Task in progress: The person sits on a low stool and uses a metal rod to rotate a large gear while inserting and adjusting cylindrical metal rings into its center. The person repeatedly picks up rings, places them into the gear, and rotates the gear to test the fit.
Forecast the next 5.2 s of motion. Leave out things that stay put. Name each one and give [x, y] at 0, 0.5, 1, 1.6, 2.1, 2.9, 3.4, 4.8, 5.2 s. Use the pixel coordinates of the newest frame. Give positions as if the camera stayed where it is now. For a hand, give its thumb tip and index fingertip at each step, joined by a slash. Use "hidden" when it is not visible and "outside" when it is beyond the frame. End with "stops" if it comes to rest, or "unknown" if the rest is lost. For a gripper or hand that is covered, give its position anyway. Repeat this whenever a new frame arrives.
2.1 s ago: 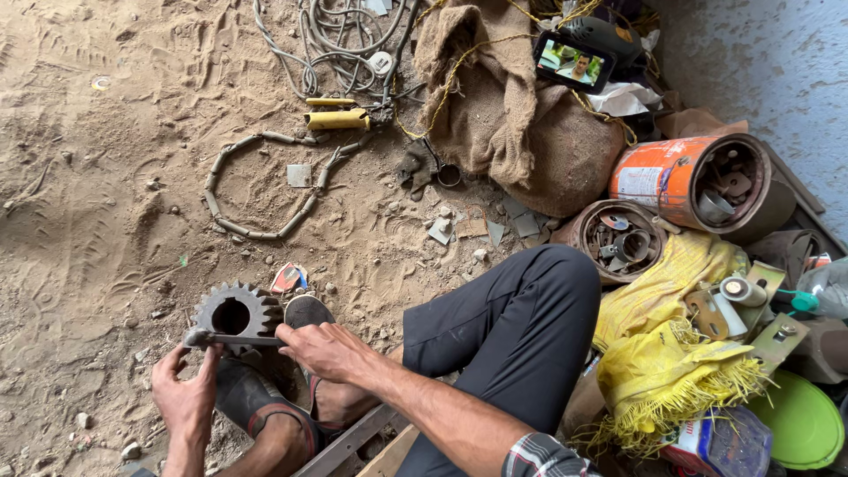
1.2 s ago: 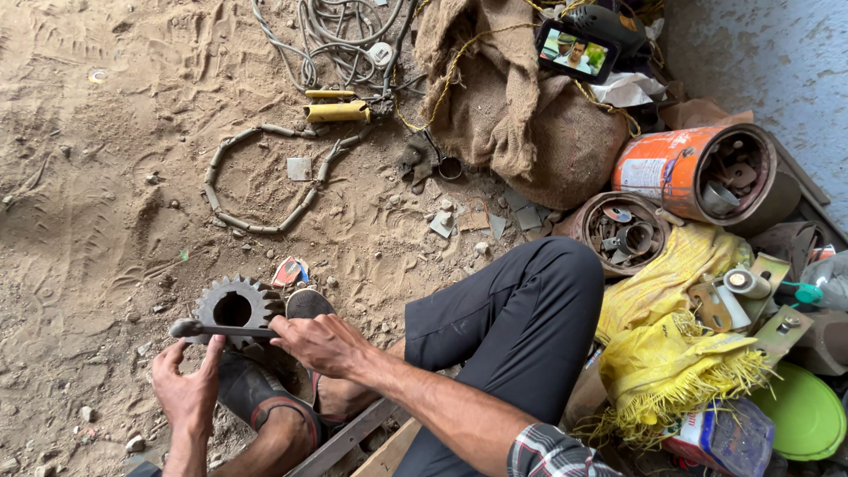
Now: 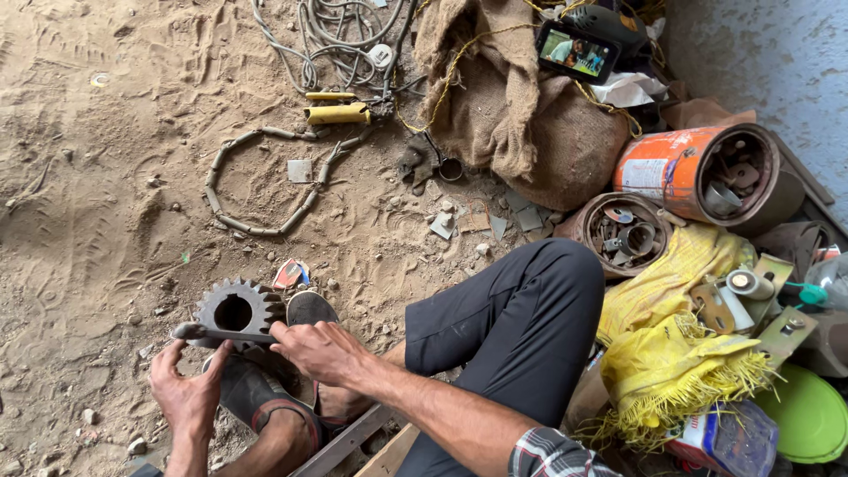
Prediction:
small metal hammer: [231, 335] [229, 330] [231, 337] [233, 336] [232, 336] [232, 329] [228, 335] [226, 339] [210, 350]
left hand: [230, 349]/[189, 342] [231, 351]/[187, 340] [231, 352]/[184, 338] [233, 347]/[195, 336] [234, 351]/[190, 336] [229, 342]/[189, 330] [230, 345]/[200, 328] [223, 345]/[178, 335] [216, 355]/[171, 336]
right hand: [272, 347]/[289, 339] [272, 347]/[283, 336] [274, 351]/[284, 337] [274, 350]/[292, 343] [272, 347]/[290, 341] [274, 346]/[289, 335] [269, 351]/[290, 342] [264, 353]/[277, 344] [245, 363]/[250, 344]

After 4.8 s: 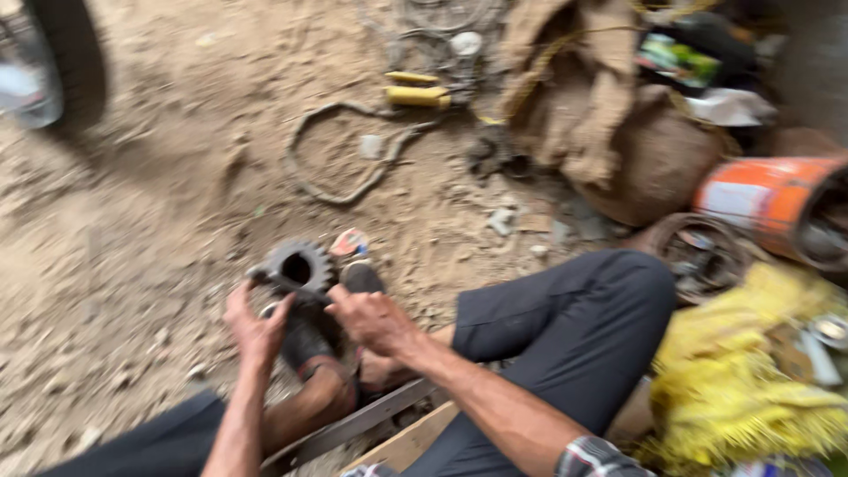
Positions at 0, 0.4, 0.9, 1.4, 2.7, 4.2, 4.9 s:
small metal hammer: [298, 289] [286, 295] [292, 297] [283, 301] [292, 291] stops
left hand: [290, 296]/[254, 279] [283, 304]/[249, 279] [285, 305]/[249, 283] [285, 307]/[246, 282] [287, 307]/[246, 272] [276, 308]/[245, 281] [280, 303]/[240, 285]
right hand: [329, 308]/[341, 303] [314, 313]/[320, 297] [321, 317]/[325, 303] stops

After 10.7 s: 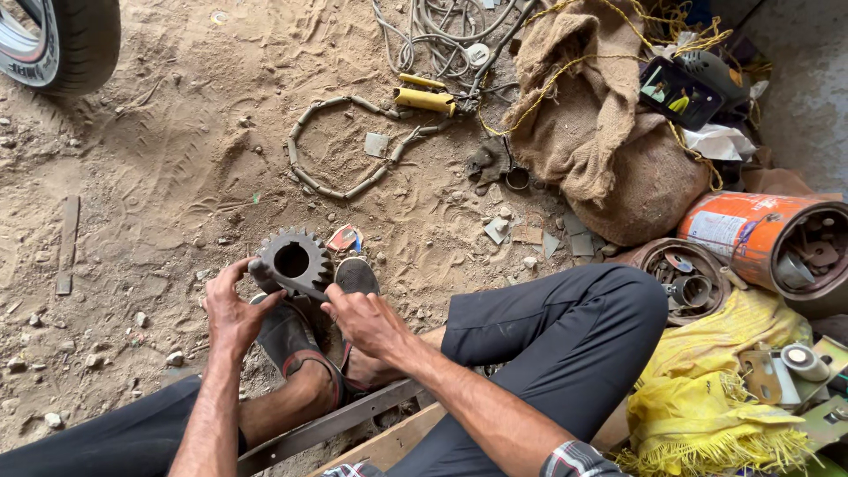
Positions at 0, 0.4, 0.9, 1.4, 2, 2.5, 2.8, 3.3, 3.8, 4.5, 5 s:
small metal hammer: [297, 286] [312, 274] [331, 278] [322, 297] hidden hidden hidden [303, 287] [326, 281] [370, 240] [350, 252]
cylindrical metal ring: [265, 281] [211, 266] [277, 258] [272, 275] [292, 273] [308, 302] [314, 308] [249, 294] [257, 290] [295, 265] [290, 271]
left hand: [283, 300]/[254, 262] [229, 263]/[199, 254] [257, 268]/[277, 254] [292, 282]/[258, 262] [312, 287]/[241, 249] [344, 298]/[299, 273] [351, 301]/[301, 279] [274, 286]/[248, 282] [285, 280]/[256, 269] [310, 285]/[304, 278] [300, 294]/[299, 286]
right hand: [323, 307]/[336, 302] [335, 298]/[348, 298] [347, 314]/[355, 281] [344, 326]/[341, 296] [309, 302]/[312, 240] [309, 314]/[310, 257] [306, 323]/[305, 262] [339, 327]/[337, 284] [348, 299]/[357, 296] [373, 266]/[380, 272] [355, 272]/[364, 266]

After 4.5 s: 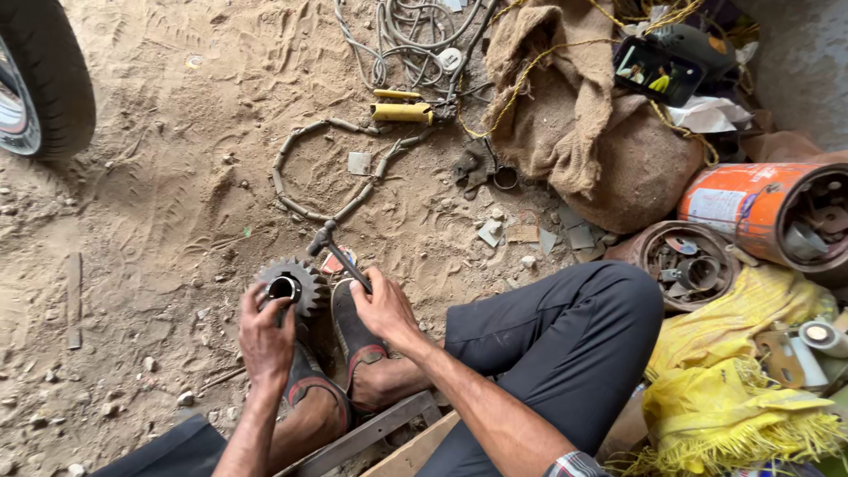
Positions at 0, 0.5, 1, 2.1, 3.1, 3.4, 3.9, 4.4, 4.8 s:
small metal hammer: [343, 260] [327, 273] [334, 261] [334, 267] [331, 272] stops
right hand: [355, 283]/[364, 289] [338, 291]/[348, 284] [347, 284]/[359, 281] [350, 287]/[357, 292] [347, 290]/[355, 296] [347, 288]/[355, 292] [343, 290]/[352, 289] stops

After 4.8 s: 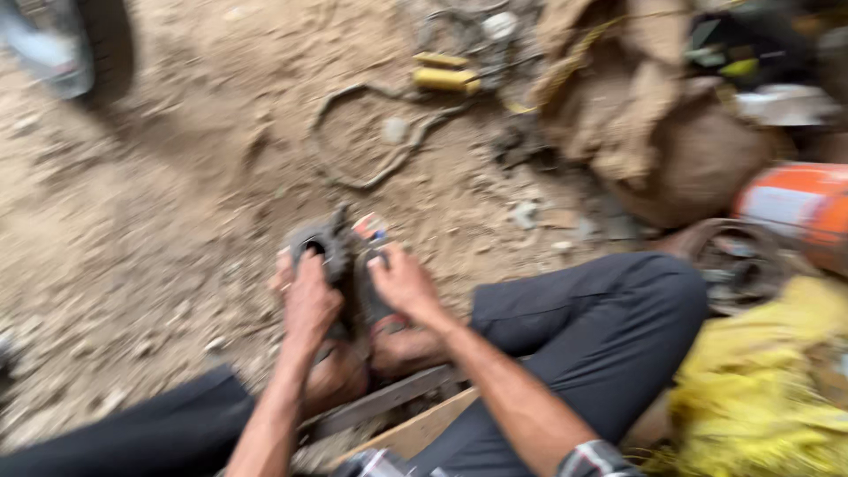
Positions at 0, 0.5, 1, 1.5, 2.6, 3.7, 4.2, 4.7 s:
small metal hammer: [360, 237] [362, 239] [363, 241] [361, 238] [354, 264] [321, 262] stops
cylindrical metal ring: [311, 249] [310, 251] [311, 252] [311, 249] [293, 249] [329, 287] [326, 286] [333, 279]
left hand: [325, 282]/[317, 253] [331, 298]/[312, 261] [333, 299]/[308, 259] [336, 295]/[308, 256] [281, 257]/[285, 255] [329, 278]/[332, 280] [320, 281]/[328, 283] [327, 276]/[336, 279]
right hand: [373, 258]/[383, 253] [371, 263]/[379, 265] [374, 264]/[381, 266] [375, 258]/[382, 263] [373, 281]/[376, 277] [324, 313]/[310, 262] [326, 309]/[312, 263] [328, 303]/[321, 254]

